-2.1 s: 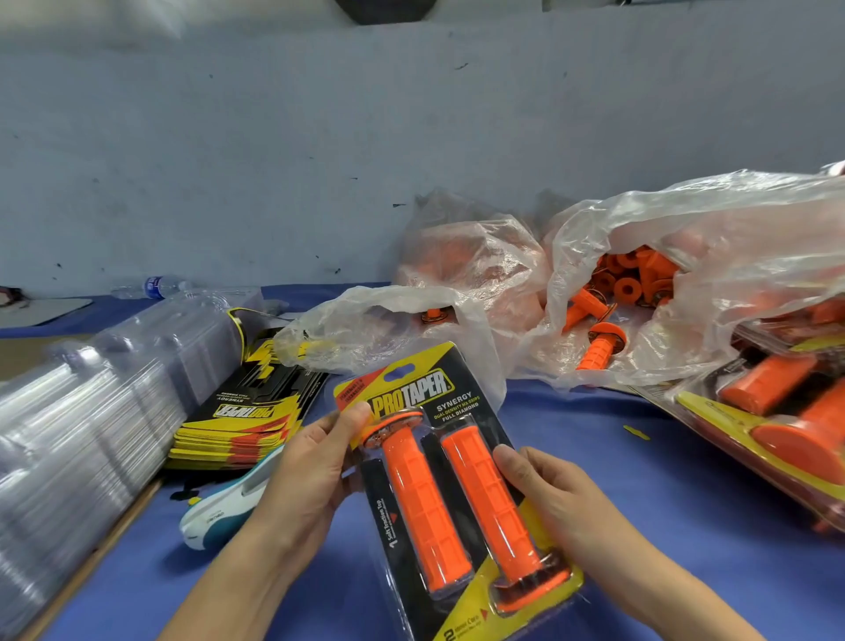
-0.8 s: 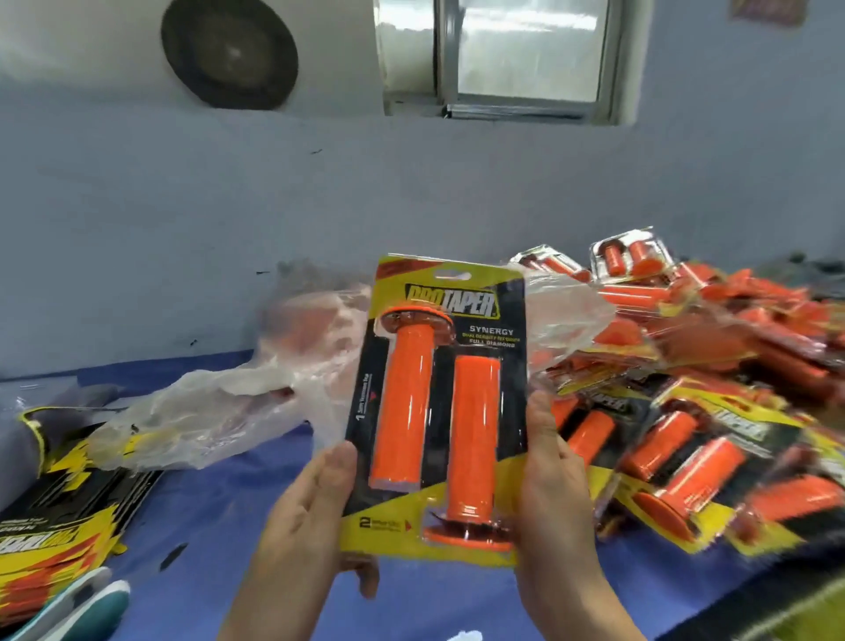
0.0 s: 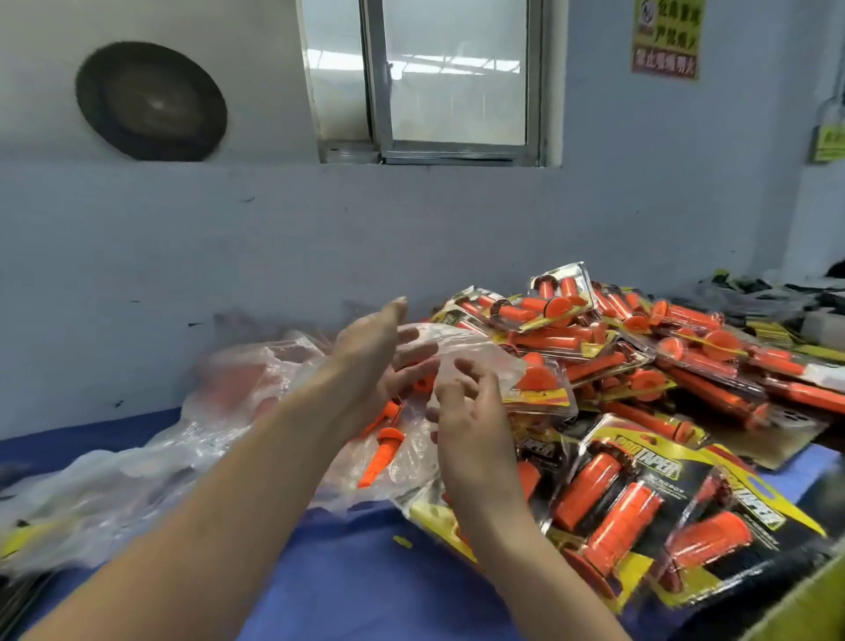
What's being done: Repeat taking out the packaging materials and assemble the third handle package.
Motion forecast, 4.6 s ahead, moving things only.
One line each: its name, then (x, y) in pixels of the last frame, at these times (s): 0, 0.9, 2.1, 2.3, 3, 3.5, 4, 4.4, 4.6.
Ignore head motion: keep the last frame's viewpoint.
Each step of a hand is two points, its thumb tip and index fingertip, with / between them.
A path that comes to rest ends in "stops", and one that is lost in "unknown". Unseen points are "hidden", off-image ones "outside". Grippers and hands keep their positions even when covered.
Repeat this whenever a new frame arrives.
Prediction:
left hand: (408, 302)/(414, 319) outside outside outside outside outside outside outside outside
right hand: (447, 369)/(444, 349) outside outside (82, 509)/(61, 451) outside/(186, 632) (257, 611)/(281, 613) (235, 538)/(256, 517) (197, 625)/(195, 593) outside/(187, 602)

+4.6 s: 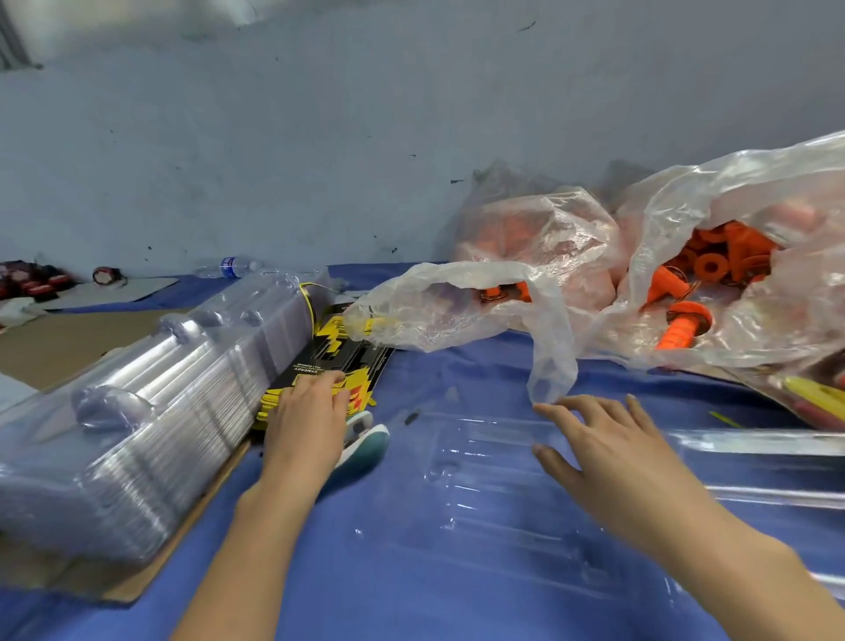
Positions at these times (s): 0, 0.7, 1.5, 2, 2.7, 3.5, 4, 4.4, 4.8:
clear plastic clamshell: (614, 509) (607, 484) (619, 474) (619, 474) (619, 474) (637, 481) (645, 483) (647, 485) (640, 494)
black and yellow insert card: (330, 363) (335, 359) (334, 362) (284, 292) (363, 367) (481, 466) (499, 466) (506, 471) (511, 479)
left hand: (341, 388)/(337, 377) (335, 374)/(337, 394) (355, 365)/(346, 370) (196, 284)/(193, 305) (197, 216)/(196, 236) (409, 375)/(401, 385) (430, 381)/(418, 388) (407, 393)/(407, 384) (429, 443)/(425, 439)
right hand: (532, 438)/(530, 393) (577, 441)/(529, 412) (368, 405)/(354, 355) (352, 394)/(346, 392) (437, 294)/(416, 297) (610, 370)/(596, 359) (590, 407)/(580, 392) (593, 412)/(578, 393) (593, 410)/(578, 402)

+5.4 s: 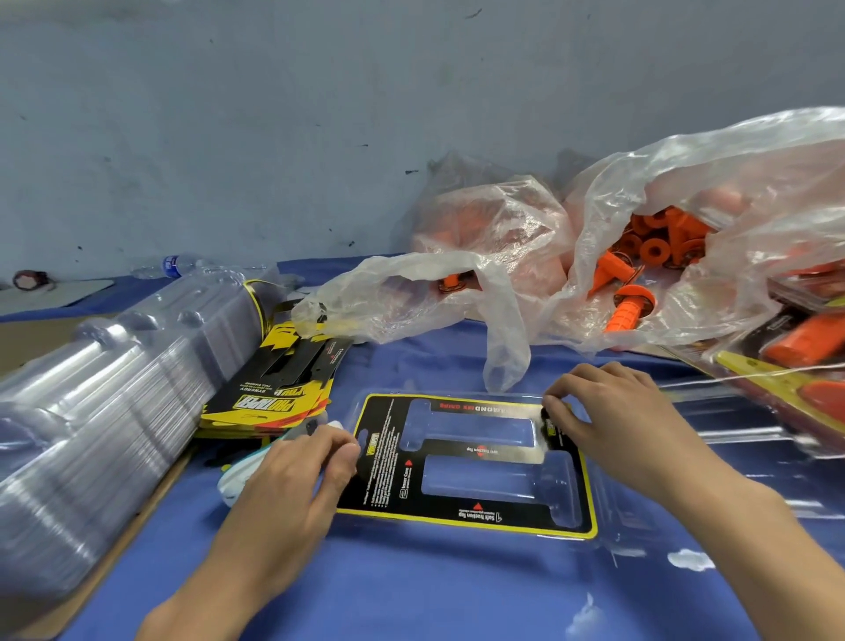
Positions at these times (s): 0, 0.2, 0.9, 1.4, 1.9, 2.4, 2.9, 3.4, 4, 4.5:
clear plastic clamshell: (591, 469) (594, 470) (597, 468) (589, 465) (585, 466) (584, 468) (576, 466) (582, 467) (587, 467) (569, 459)
black and yellow insert card: (466, 463) (473, 463) (469, 458) (451, 457) (449, 459) (457, 461) (455, 460) (456, 463) (458, 463) (450, 456)
left hand: (351, 450)/(354, 461) (327, 462)/(345, 474) (346, 469)/(357, 470) (570, 560)/(581, 520) (580, 556)/(583, 504) (347, 427)/(366, 387) (355, 440)/(383, 384) (293, 422)/(315, 382) (306, 418)/(333, 393) (339, 424)/(361, 401)
right hand: (546, 392)/(538, 395) (549, 394)/(547, 397) (550, 392)/(553, 401) (541, 386)/(543, 396) (547, 382)/(557, 399) (549, 387)/(545, 389) (547, 384)/(542, 393) (547, 386)/(545, 392) (550, 385)/(546, 390) (535, 364)/(544, 384)

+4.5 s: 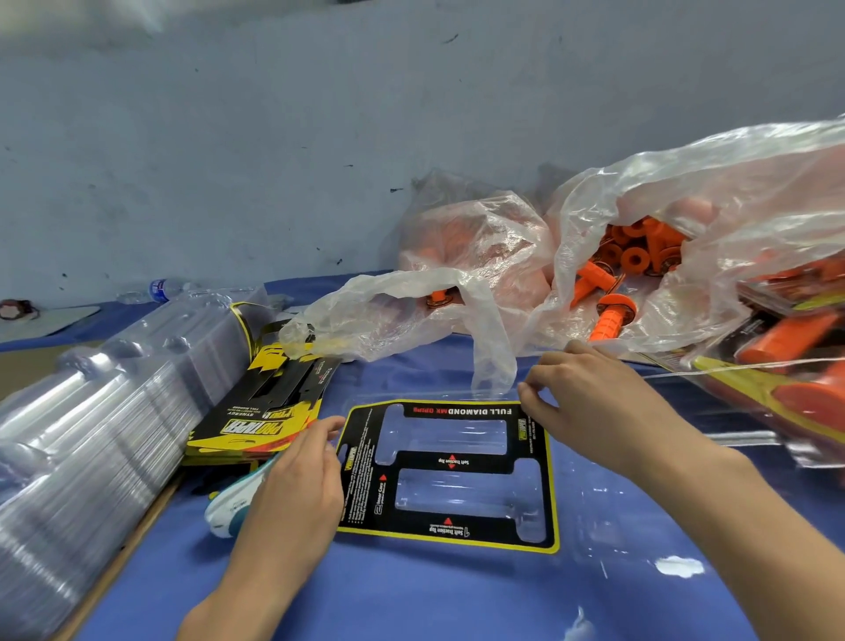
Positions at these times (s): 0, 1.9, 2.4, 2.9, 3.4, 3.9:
clear plastic clamshell: (561, 469) (582, 495) stops
black and yellow insert card: (442, 472) hidden hidden (450, 503) stops
orange handlebar grip: hidden hidden hidden hidden (407, 363) (388, 401)
right hand: (519, 377)/(530, 396) (554, 301)/(541, 294) (558, 302)/(543, 291) (551, 294)/(535, 293) (429, 383)/(426, 304) (473, 402)/(457, 351)

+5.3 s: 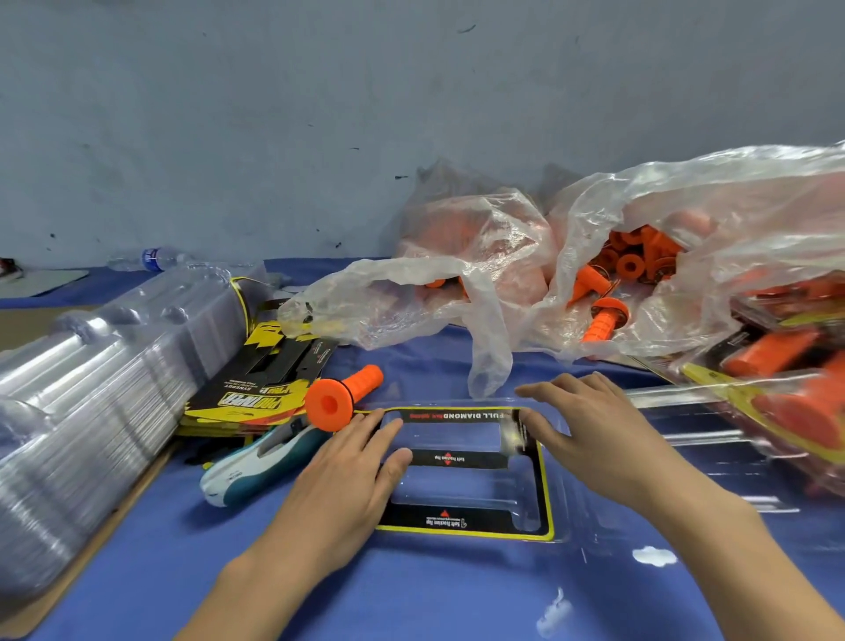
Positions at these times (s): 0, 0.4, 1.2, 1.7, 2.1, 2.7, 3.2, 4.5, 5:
clear plastic clamshell: (557, 472) (569, 474) (571, 476) (600, 485) (597, 487) (606, 495) (609, 493) (617, 461) (623, 466)
black and yellow insert card: (436, 470) (447, 472) (453, 472) (463, 479) (460, 480) (480, 487) (483, 484) (484, 487) (490, 486)
orange handlebar grip: (343, 395) (343, 395) (343, 395) (343, 395) (343, 395) (343, 395) (360, 407) (475, 429) (486, 445)
left hand: (403, 451)/(401, 405) (416, 442)/(413, 403) (393, 420)/(389, 397) (559, 593)/(585, 571) (587, 570)/(586, 541) (391, 499)/(401, 480) (362, 433)/(359, 416) (439, 450)/(432, 434) (450, 451)/(459, 434)
right hand: (522, 404)/(512, 377) (533, 407)/(517, 377) (531, 414)/(512, 403) (559, 418)/(537, 405) (550, 421)/(537, 412) (563, 430)/(546, 423) (566, 422)/(547, 418) (543, 400)/(538, 418) (552, 404)/(534, 418)

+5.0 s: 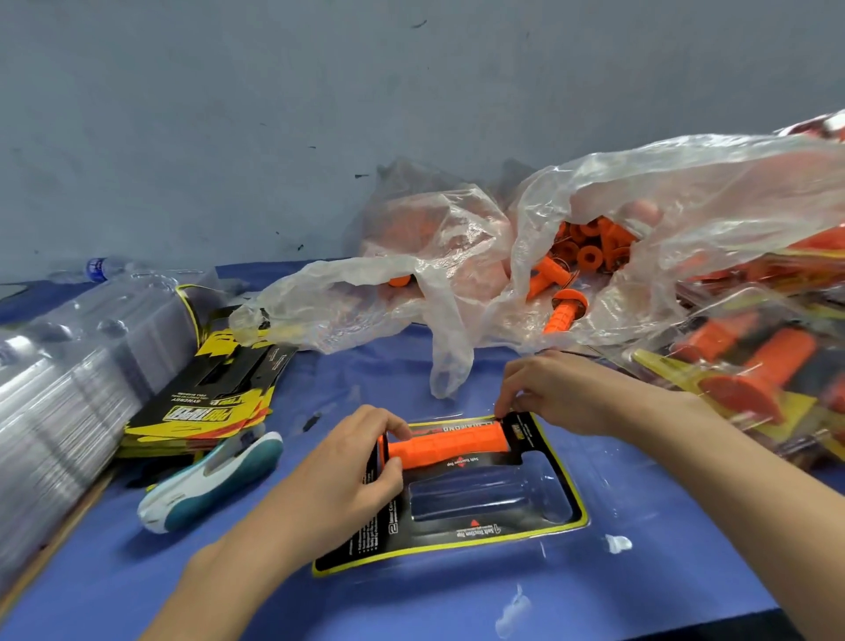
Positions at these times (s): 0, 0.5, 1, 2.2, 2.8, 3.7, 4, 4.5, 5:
clear plastic clamshell: (581, 456) (580, 465) (568, 467) (571, 473) (566, 480) (593, 466) (592, 466) (593, 468) (598, 471)
black and yellow insert card: (449, 486) (451, 480) (440, 488) (441, 493) (442, 502) (462, 496) (462, 493) (449, 492) (458, 496)
orange handlebar grip: (442, 445) (444, 449) (437, 451) (448, 457) (447, 464) (461, 462) stops
left hand: (406, 454)/(414, 437) (375, 433)/(377, 420) (390, 447)/(369, 470) (358, 465)/(371, 435) (350, 548)/(360, 479) (359, 497)/(370, 451) (351, 488)/(371, 457) (546, 523)/(550, 493) (591, 562)/(603, 518)
right hand: (510, 398)/(494, 413) (490, 400)/(465, 392) (467, 452)/(455, 436) (479, 457)/(469, 423) (485, 447)/(475, 401) (568, 438)/(546, 429) (561, 443)/(558, 455) (555, 441)/(548, 457) (570, 440)/(549, 449)

